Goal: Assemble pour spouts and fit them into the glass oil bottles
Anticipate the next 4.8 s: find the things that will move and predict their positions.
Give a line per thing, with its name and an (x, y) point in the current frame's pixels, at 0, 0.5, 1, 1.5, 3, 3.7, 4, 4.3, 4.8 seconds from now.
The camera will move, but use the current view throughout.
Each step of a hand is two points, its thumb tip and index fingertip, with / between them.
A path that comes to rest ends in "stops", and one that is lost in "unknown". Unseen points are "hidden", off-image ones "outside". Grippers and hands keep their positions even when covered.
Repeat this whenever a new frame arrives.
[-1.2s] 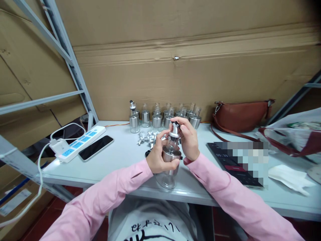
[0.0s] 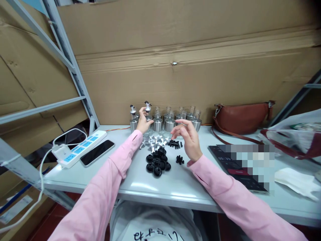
silver pour spout body: hidden hidden hidden hidden (146, 138) (160, 144) (162, 144) stops
left hand: (152, 121)/(145, 107) (149, 122)/(145, 109) (141, 130)/(146, 124) (138, 138)/(145, 137) (145, 140)/(148, 137) (162, 141)/(158, 134) (161, 143)/(162, 142) (167, 156)/(162, 145) (167, 156)/(160, 148)
right hand: (181, 127)/(177, 122) (182, 125)/(179, 121) (183, 125)/(180, 122) (180, 126)/(177, 124) (175, 130)/(173, 128) (161, 144)/(159, 142) (162, 142)/(162, 140) stops

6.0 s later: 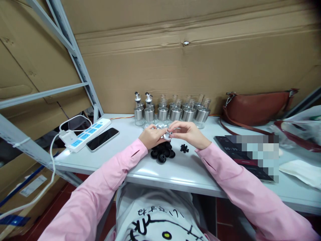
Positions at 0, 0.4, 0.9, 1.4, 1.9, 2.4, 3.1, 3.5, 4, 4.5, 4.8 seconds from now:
small black spout cap: hidden hidden hidden hidden hidden (181, 147) (175, 130) (177, 153) (175, 150) (173, 129) (172, 126)
left hand: (169, 139)/(167, 133) (166, 134)/(167, 130) (171, 142)/(165, 134) (173, 146)/(161, 139) (172, 145)/(160, 139) (172, 145)/(160, 140) (169, 142)/(160, 139) stops
right hand: (170, 137)/(169, 133) (170, 136)/(170, 134) (169, 132)/(170, 129) (173, 128)/(172, 127) (180, 145)/(179, 144) (181, 149)/(179, 149) (178, 128)/(177, 128) (173, 140)/(173, 138) (178, 151)/(173, 150) (174, 131)/(173, 128) (174, 129)/(173, 125)

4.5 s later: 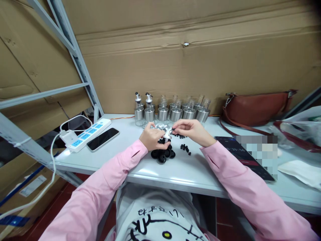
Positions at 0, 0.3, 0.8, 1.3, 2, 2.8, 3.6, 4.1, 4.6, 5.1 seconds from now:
silver pour spout body: (168, 135) (167, 135) (167, 135) (168, 135) (167, 135) (167, 135) (167, 133) (175, 125) stops
small black spout cap: (173, 129) (173, 127) (172, 128) (172, 129) (172, 130) (172, 130) (172, 128) (179, 120) (180, 119) (180, 118)
black round spout stopper: hidden hidden hidden hidden hidden hidden hidden (164, 137) (165, 127) (167, 127)
left hand: (169, 141)/(160, 139) (168, 141)/(161, 139) (167, 141)/(160, 139) (167, 141)/(161, 139) (166, 141)/(162, 138) (166, 141)/(163, 138) (169, 140)/(164, 135) (165, 141)/(165, 138) (165, 132)/(163, 132) (163, 129)/(163, 126)
right hand: (174, 132)/(173, 128) (174, 129)/(173, 126) (173, 130)/(173, 128) (173, 131)/(171, 128) (172, 129)/(168, 131) (172, 130)/(167, 130) (168, 133)/(166, 131) (174, 123)/(171, 124) (177, 119)/(174, 123) (176, 120)/(172, 124)

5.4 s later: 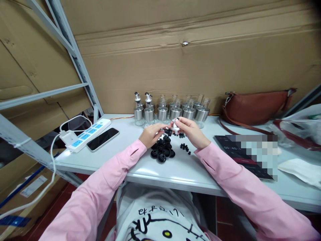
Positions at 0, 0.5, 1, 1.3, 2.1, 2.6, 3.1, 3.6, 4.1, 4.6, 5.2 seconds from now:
silver pour spout body: (175, 126) (176, 125) (175, 121) (174, 123) (166, 122) (167, 123) (168, 124) stops
right hand: (174, 121)/(171, 125) (176, 120)/(173, 123) (177, 119)/(175, 120) (174, 120)/(172, 122) (168, 131)/(166, 126) (168, 134)/(168, 130) (169, 135)/(171, 132) (169, 135)/(171, 133) (170, 134)/(172, 133) (169, 133)/(168, 127) (169, 134)/(166, 127)

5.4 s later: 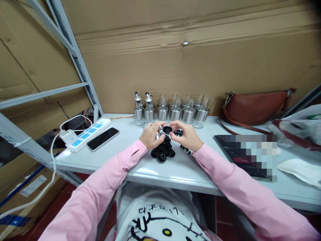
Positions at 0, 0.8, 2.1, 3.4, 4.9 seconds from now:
silver pour spout body: (167, 125) (166, 131) stops
black round spout stopper: (167, 129) (166, 135) (166, 135) (163, 134) (162, 136)
black spout lever: hidden hidden hidden (177, 131) (174, 124)
left hand: (165, 135)/(166, 126) (164, 138)/(161, 138) (163, 139)/(159, 139) (163, 137)/(167, 132) (162, 139)/(165, 135)
right hand: (170, 134)/(168, 128) (170, 138)/(165, 131) (169, 140)/(166, 134) (180, 131)/(179, 131) (174, 127)/(177, 127)

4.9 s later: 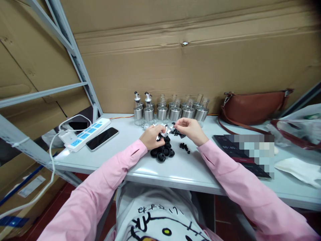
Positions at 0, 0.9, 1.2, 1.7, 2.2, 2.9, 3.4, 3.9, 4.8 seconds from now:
black spout lever: (174, 124) (169, 126) (168, 126) (169, 123) (168, 125) (168, 126) (167, 126) (167, 127) (168, 129)
left hand: (161, 138)/(164, 135) (161, 138)/(168, 126) (161, 139)/(168, 123) (162, 138)/(167, 122) (162, 138)/(167, 122) (162, 138)/(169, 124) (162, 138)/(167, 124) (162, 139)/(167, 125) (162, 141)/(168, 127)
right hand: (174, 126)/(176, 126) (169, 129)/(173, 129) (168, 129)/(173, 129) (170, 127)/(174, 127) (168, 129)/(173, 129) (168, 131)/(171, 128) (167, 131)/(170, 130) (170, 132)/(166, 130) (169, 135)/(163, 134)

